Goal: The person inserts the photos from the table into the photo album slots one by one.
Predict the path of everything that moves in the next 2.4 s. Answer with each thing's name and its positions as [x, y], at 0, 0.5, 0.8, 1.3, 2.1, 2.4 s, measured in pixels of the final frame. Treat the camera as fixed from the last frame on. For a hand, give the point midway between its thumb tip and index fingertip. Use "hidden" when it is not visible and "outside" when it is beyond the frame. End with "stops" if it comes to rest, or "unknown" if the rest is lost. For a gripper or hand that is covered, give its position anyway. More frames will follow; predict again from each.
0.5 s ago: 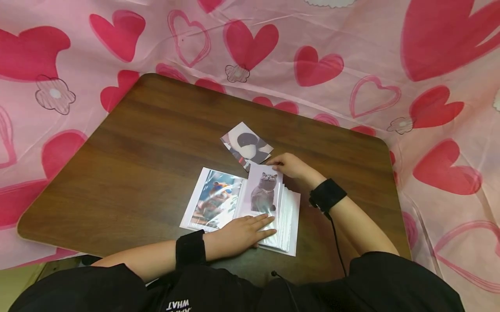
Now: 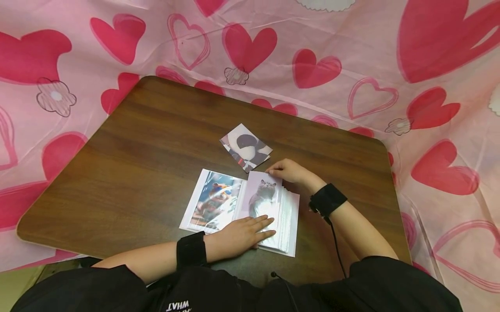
gray cat photo: [263, 199] [261, 205] [260, 208] [259, 210] [254, 210] hidden
right hand: [265, 173] [263, 179] [262, 183] [262, 180] [258, 149] unknown

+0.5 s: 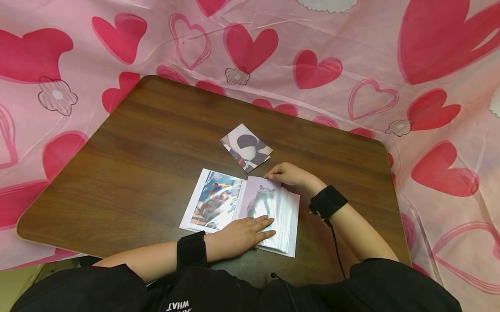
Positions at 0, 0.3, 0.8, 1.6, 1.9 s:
right hand: [264, 179] [262, 183] [263, 180] [259, 150] unknown

